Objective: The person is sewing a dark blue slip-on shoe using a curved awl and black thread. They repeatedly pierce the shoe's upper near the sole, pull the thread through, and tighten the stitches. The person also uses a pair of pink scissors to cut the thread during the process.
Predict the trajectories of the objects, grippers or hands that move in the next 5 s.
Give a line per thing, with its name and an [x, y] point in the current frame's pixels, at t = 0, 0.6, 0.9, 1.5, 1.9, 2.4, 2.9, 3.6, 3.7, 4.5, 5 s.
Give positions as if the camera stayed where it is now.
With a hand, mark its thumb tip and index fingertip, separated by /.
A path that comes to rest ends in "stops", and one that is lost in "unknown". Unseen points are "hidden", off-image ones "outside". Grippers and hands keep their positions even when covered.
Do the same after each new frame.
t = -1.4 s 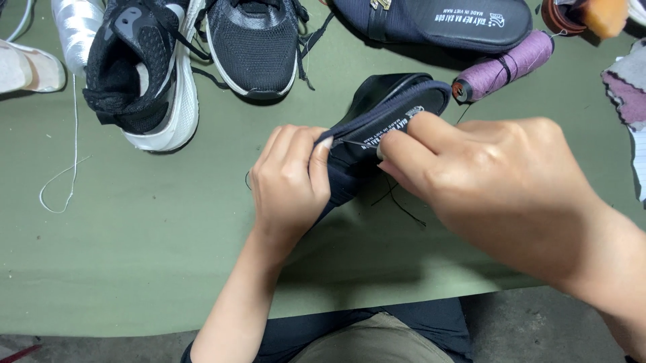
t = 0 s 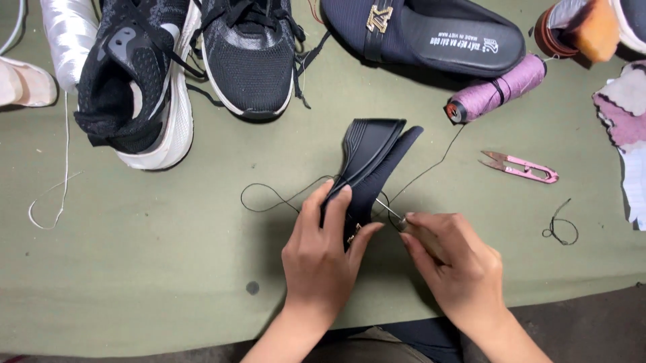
dark blue slip-on shoe: [361, 187] [364, 176] [362, 173] [359, 169] [358, 177] [353, 173] [351, 168] [350, 166] [351, 166] [354, 164] [364, 175]
wooden-handled awl: [416, 232] [407, 236] [409, 231] [409, 230] [401, 228] [406, 223] [397, 225] [388, 219] [394, 226] [385, 211] [400, 222]
left hand: [376, 218]/[345, 193] [359, 205]/[344, 187] [357, 199]/[344, 186] [335, 185]/[343, 184] [328, 193]/[338, 183] [321, 190]/[331, 182] [322, 182]/[329, 182] [322, 177]/[328, 183] [320, 177]/[328, 183] [320, 182]/[328, 175] [332, 192]/[340, 181]
right hand: [410, 235]/[413, 219] [406, 240]/[400, 220] [408, 233]/[395, 223] [406, 235]/[411, 239] [406, 222]/[413, 234] [399, 229]/[416, 237] [400, 224]/[405, 235] [388, 222]/[399, 211] [393, 231]/[403, 220] [380, 215]/[391, 206] [394, 229]/[405, 223]

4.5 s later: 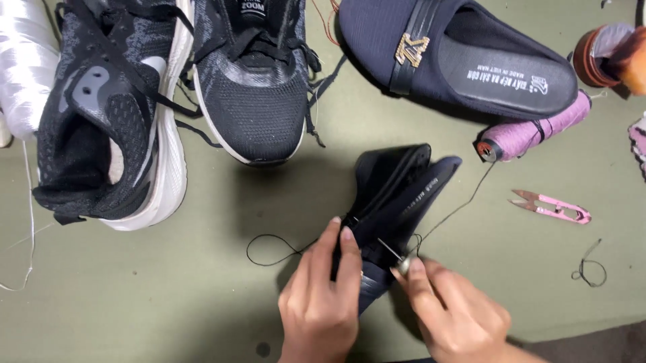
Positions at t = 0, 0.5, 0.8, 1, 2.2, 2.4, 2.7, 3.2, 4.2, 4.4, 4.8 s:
dark blue slip-on shoe: [378, 226] [389, 237] [416, 266] [415, 262] [389, 260] [388, 261] [386, 260] [419, 266] [415, 247] [414, 251] [422, 269]
wooden-handled awl: [407, 267] [418, 269] [436, 304] [433, 303] [434, 301] [434, 300] [430, 299] [429, 295] [418, 283] [417, 283] [426, 304]
black sewing thread: [293, 252] [293, 252] [293, 252] [293, 252] [367, 239] [312, 246] [312, 261] [328, 254] [307, 247] [307, 251] [308, 257]
left hand: [339, 249]/[347, 236] [351, 256]/[361, 243] [381, 286]/[393, 272] [378, 287]/[394, 270] [377, 246]/[364, 251] [388, 236]/[380, 238] [406, 242]/[396, 240] [413, 288]/[402, 262] [404, 261]/[392, 265] [407, 258]/[392, 272] [416, 269]/[392, 274]
right hand: [401, 270]/[415, 263] [411, 276]/[424, 269] [426, 305]/[437, 303] [421, 303]/[435, 302] [442, 290]/[400, 290] [440, 291]/[401, 291] [434, 292]/[405, 291] [421, 297]/[418, 282] [404, 289]/[406, 261] [412, 287]/[406, 271] [422, 294]/[402, 305]

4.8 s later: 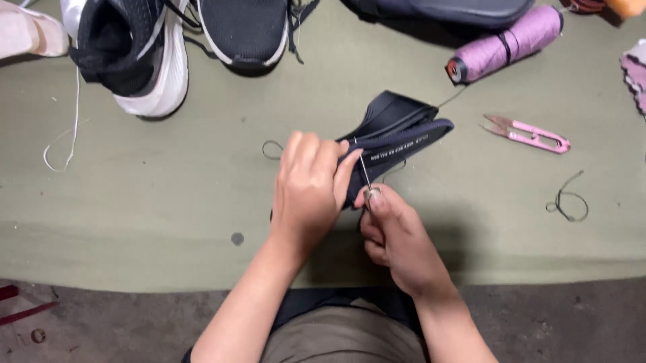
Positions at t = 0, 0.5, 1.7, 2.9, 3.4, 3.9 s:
dark blue slip-on shoe: [363, 151] [361, 167] [369, 182] [362, 149] [361, 139] [360, 139]
wooden-handled awl: [373, 197] [380, 206] [383, 224] [458, 188] [456, 160] [467, 164]
black sewing thread: [275, 150] [276, 155] [282, 162] [391, 178] [391, 178] [354, 142]
left hand: [356, 149]/[338, 156] [361, 156]/[340, 162] [375, 171]/[349, 186] [356, 138]/[340, 140] [343, 129]/[333, 133] [334, 120]/[327, 134]
right hand: [375, 193]/[358, 205] [373, 205]/[368, 208] [386, 218]/[368, 223] [443, 191]/[452, 172] [447, 168]/[460, 151] [366, 144]/[375, 132]

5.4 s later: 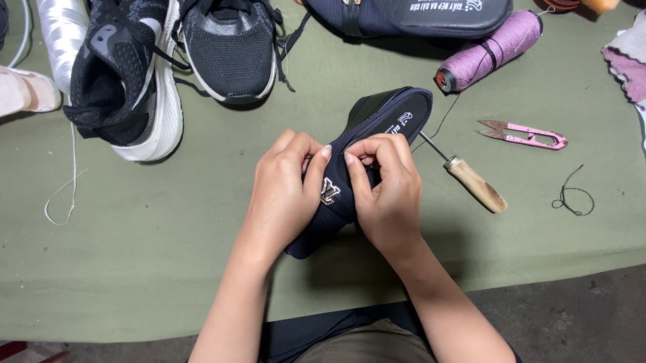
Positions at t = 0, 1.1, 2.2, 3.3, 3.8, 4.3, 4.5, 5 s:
dark blue slip-on shoe: [351, 171] [349, 168] [340, 166] [346, 165] [343, 159] [352, 171] stops
wooden-handled awl: [466, 175] [466, 175] [466, 175] [466, 175] [460, 172] [433, 163] [401, 141] [389, 137]
black sewing thread: [341, 155] [332, 173] [327, 149] [342, 149] [347, 159] [340, 165] [326, 144] [327, 143]
left hand: [327, 151]/[322, 163] [320, 152]/[315, 156] [310, 153]/[303, 155] [320, 157]/[311, 159] [306, 149]/[301, 159] [312, 145]/[312, 146] [302, 142]/[307, 139] [301, 139]/[307, 138]
right hand: [352, 152]/[350, 155] [342, 174]/[344, 175] [329, 145]/[328, 147] [341, 142]/[342, 142] [445, 180]/[460, 160] [432, 168]/[428, 149] [403, 146]/[398, 129] [390, 143]/[381, 129]

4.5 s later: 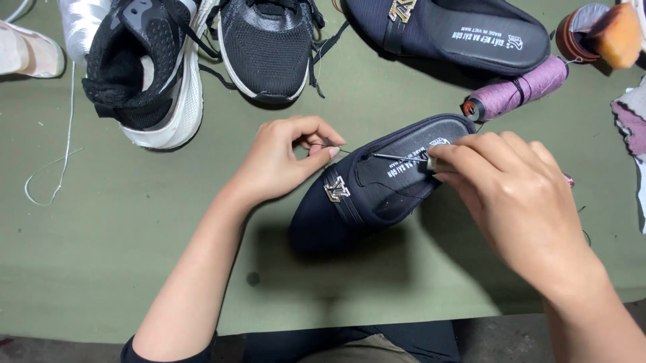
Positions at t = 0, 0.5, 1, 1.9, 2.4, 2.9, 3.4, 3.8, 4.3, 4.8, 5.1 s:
wooden-handled awl: [436, 163] [422, 157] [424, 148] [425, 154] [429, 161] [428, 162] [429, 175] [422, 168] [415, 164] [416, 163] [409, 163]
black sewing thread: [349, 153] [347, 152] [348, 150] [350, 152] [363, 172] [364, 177] [362, 180] [358, 177] stops
left hand: [332, 150]/[339, 148] [332, 147]/[339, 146] [333, 150]/[342, 150] [327, 141]/[344, 142] [369, 182]/[354, 161] [352, 173]/[350, 165] [352, 173]/[350, 166] [343, 163]/[350, 159] stops
right hand: [441, 169]/[439, 152] [428, 164]/[420, 149] [432, 146]/[422, 135] [430, 158]/[421, 143] [434, 167]/[428, 151] [436, 167]/[428, 153] [436, 178]/[433, 161] [427, 171]/[425, 156] [422, 170]/[417, 152] [425, 169]/[418, 154] [417, 170]/[411, 154]

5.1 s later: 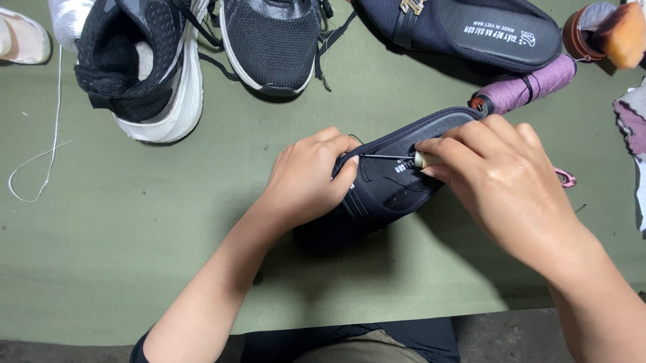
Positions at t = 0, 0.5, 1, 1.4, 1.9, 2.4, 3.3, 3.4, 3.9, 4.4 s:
wooden-handled awl: [423, 159] [433, 174] [436, 187] [436, 193] [436, 189] [433, 165] [443, 160] [444, 162] [446, 169] [435, 171]
black sewing thread: [364, 175] [384, 168] [382, 169] [372, 174] stops
right hand: [430, 167]/[424, 151] [433, 183]/[434, 161] [433, 196]/[433, 171] [433, 203]/[432, 181] [433, 196]/[436, 174] [439, 175]/[434, 157] [447, 168]/[446, 153] [452, 169]/[453, 153] [445, 171]/[457, 160] [435, 172]/[450, 162]

